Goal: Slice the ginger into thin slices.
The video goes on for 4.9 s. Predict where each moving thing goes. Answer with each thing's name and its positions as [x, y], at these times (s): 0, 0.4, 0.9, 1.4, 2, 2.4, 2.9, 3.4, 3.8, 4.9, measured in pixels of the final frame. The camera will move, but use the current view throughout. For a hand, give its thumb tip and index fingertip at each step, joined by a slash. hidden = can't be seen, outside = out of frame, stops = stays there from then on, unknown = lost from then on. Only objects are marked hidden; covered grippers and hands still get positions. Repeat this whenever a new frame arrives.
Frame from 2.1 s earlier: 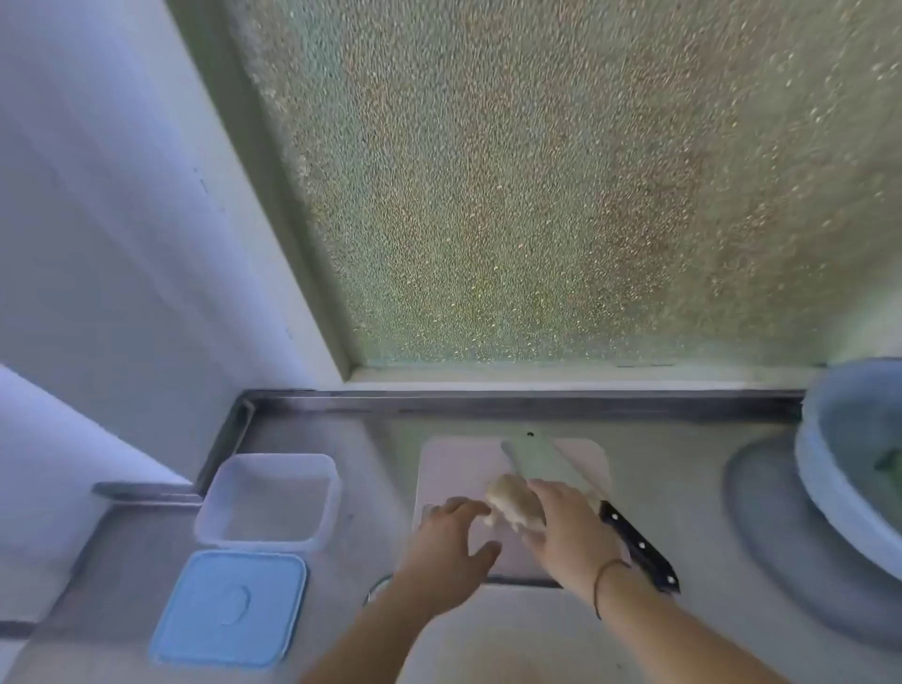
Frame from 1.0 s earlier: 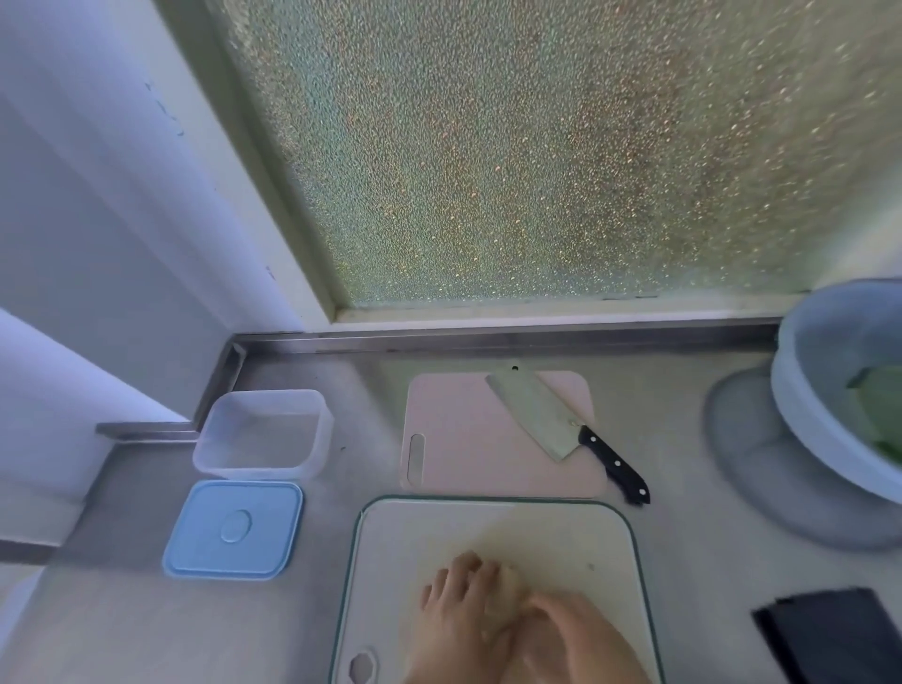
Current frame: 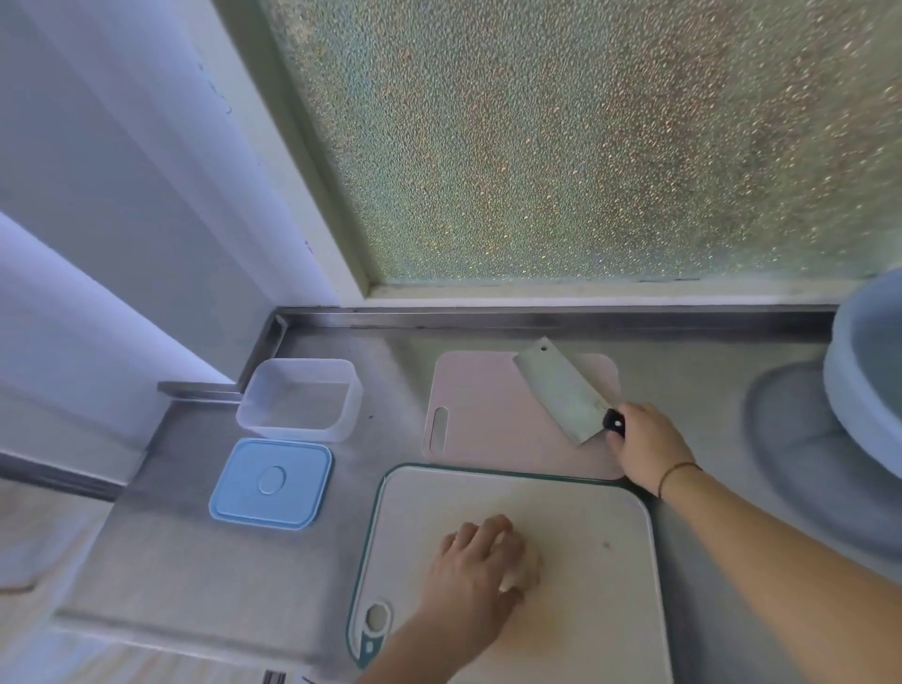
large ginger root: [519, 564] [512, 562] [506, 527] [497, 539] [512, 514] [499, 494] [489, 486] [487, 474] [487, 476] [468, 487]
cleaver with black handle: [578, 403] [579, 555] [533, 565] [519, 605] [526, 583] [519, 558] [516, 551] [523, 575] [529, 583] [578, 587]
left hand: [525, 626]/[525, 558] [504, 556]/[487, 514] [507, 556]/[490, 508] [487, 567]/[482, 534] [505, 546]/[493, 513] [499, 550]/[492, 514] [493, 555]/[487, 514] [498, 548]/[487, 514] [496, 543]/[483, 516] [454, 546]/[478, 536]
right hand: [612, 430]/[619, 429] [588, 597]/[598, 610] [553, 608]/[553, 626] outside [556, 649]/[556, 664] [546, 618]/[546, 637] [541, 614]/[540, 632] [551, 639]/[549, 660] [570, 649]/[566, 677] [603, 654]/outside

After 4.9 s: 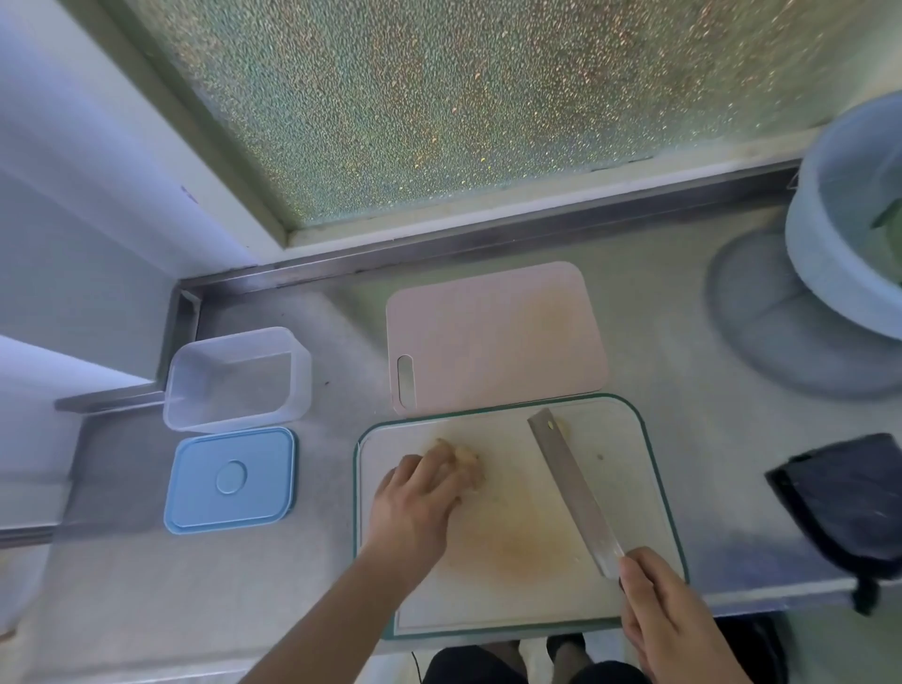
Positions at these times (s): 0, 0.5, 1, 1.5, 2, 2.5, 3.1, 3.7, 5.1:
large ginger root: [459, 465] [503, 451] [503, 451] [503, 451] [481, 517] [489, 543] [464, 547] [484, 512] [491, 478]
cleaver with black handle: [584, 508] [678, 460] [645, 470] [620, 478] [547, 484] [520, 496] [508, 490] [522, 517] [507, 489]
small tapered ginger piece: [562, 429] [560, 437] [537, 335] [525, 346] stops
left hand: [449, 496]/[472, 482] [572, 472]/[553, 432] [524, 350]/[541, 335] [471, 420]/[467, 402] [510, 519]/[498, 474] [511, 519]/[496, 491] [505, 514]/[496, 483] [506, 506]/[505, 488] [506, 503]/[508, 489]
right hand: [619, 564]/[615, 594] [707, 526]/[690, 549] [684, 542]/[663, 565] [628, 527]/[631, 534] [582, 527]/[589, 544] [549, 542]/[562, 564] [535, 537]/[558, 602] [554, 589]/[570, 644] [538, 542]/[568, 612]

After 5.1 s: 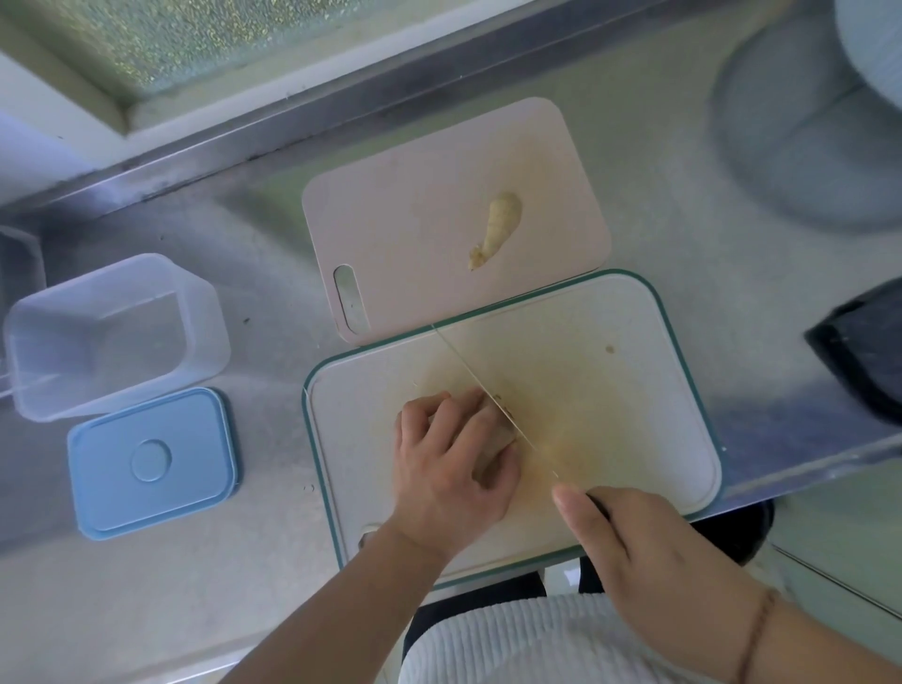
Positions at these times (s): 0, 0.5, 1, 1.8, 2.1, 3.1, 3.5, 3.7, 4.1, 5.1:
cleaver with black handle: [507, 417] [500, 396] [509, 425] [530, 445] [476, 373] [523, 437] [481, 374] [478, 366] [477, 372] [503, 421]
left hand: [504, 427]/[505, 410] [509, 429]/[502, 407] [507, 436]/[496, 412] [501, 429]/[485, 428] [512, 427]/[494, 423] [501, 433]/[492, 430] [513, 433]/[498, 426] [514, 433]/[498, 428] [510, 433]/[496, 424] [502, 434]/[502, 414]
right hand: [564, 485]/[607, 552] [543, 456]/[586, 518] [571, 511]/[595, 568] [612, 560]/[602, 597] [509, 427]/[542, 495] [572, 525]/[597, 579] [503, 427]/[535, 494] [505, 426]/[540, 497] [505, 434]/[539, 501] [557, 501]/[590, 565]

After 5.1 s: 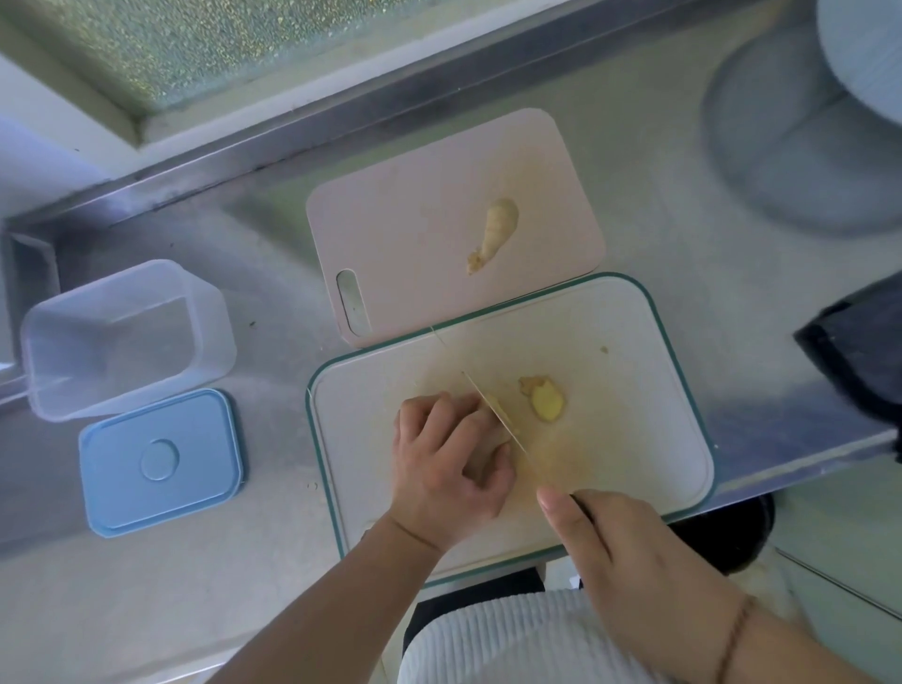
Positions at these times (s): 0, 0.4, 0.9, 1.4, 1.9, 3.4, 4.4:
cleaver with black handle: [499, 417] [505, 426] [462, 359] [458, 360] [493, 405] [491, 420] [504, 423]
left hand: [499, 433]/[499, 412] [499, 432]/[500, 413] [501, 429]/[500, 413] [501, 431]/[496, 421] [503, 430]/[503, 415] [500, 435]/[495, 416] [495, 436]/[490, 430]
right hand: [550, 492]/[583, 556] [553, 512]/[574, 565] [498, 427]/[524, 489] [479, 406]/[511, 469] [520, 469]/[548, 527] [548, 496]/[567, 554] [541, 501]/[566, 556]

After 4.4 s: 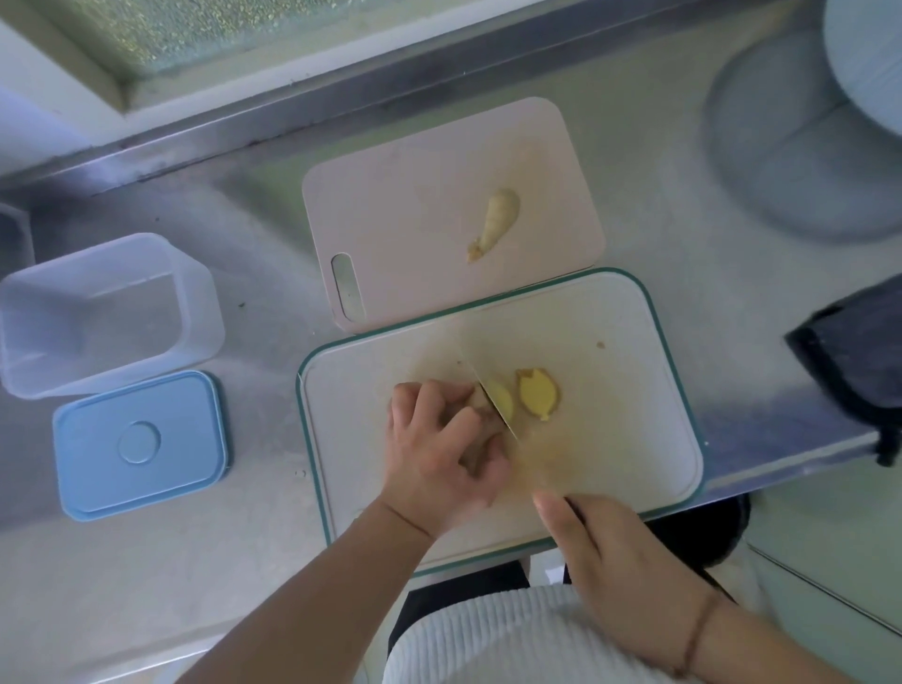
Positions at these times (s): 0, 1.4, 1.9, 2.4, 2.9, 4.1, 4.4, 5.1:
cleaver with black handle: [500, 415] [487, 405] [480, 377] [502, 402] [505, 420] [457, 362] [481, 395] [457, 358]
right hand: [537, 493]/[557, 548] [529, 481]/[558, 548] [512, 445]/[537, 508] [557, 483]/[584, 549] [572, 513]/[600, 572] [485, 410]/[493, 462] [523, 475]/[551, 542] [486, 419]/[488, 464]

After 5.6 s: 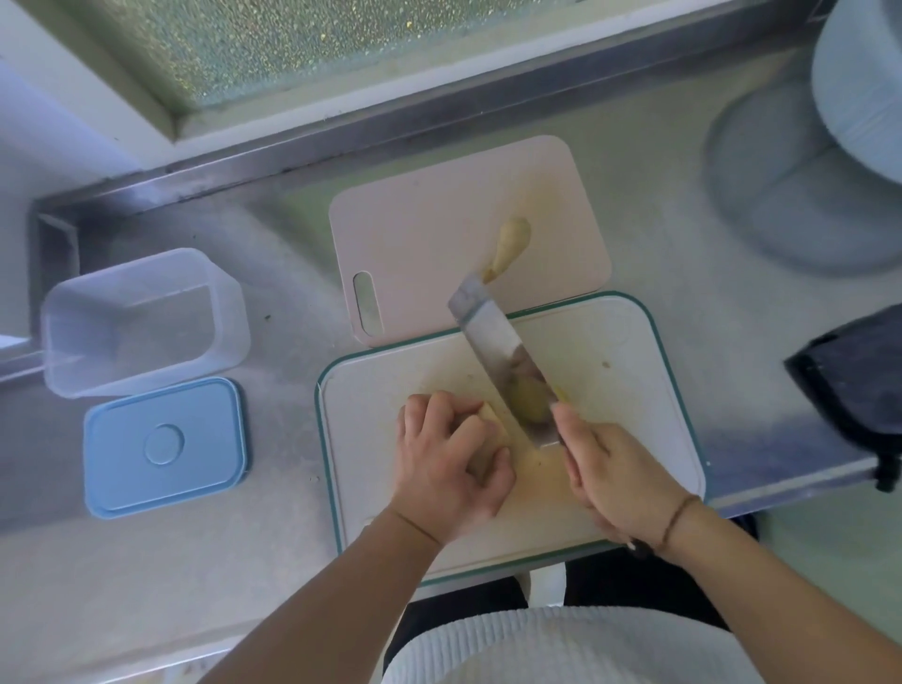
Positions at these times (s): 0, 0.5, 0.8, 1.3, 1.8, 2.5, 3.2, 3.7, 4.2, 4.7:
large ginger root: [488, 433] [484, 441] [483, 449] [486, 444] [487, 443] [485, 444] [486, 436] [480, 447] [478, 453] [481, 444]
cleaver with black handle: [510, 367] [496, 413] [489, 419] [480, 395] [477, 377] [495, 412] [475, 376] [486, 408] [475, 400] [468, 377]
pile of thin ginger slices: [533, 396] [549, 406] stops
right hand: [555, 399]/[575, 471] [547, 491]/[568, 549] [542, 496]/[558, 549] [521, 461]/[534, 524] [513, 447]/[535, 513] [534, 491]/[564, 552] [511, 442]/[528, 501] [542, 489]/[565, 549] [531, 477]/[536, 535] [505, 438]/[522, 501]

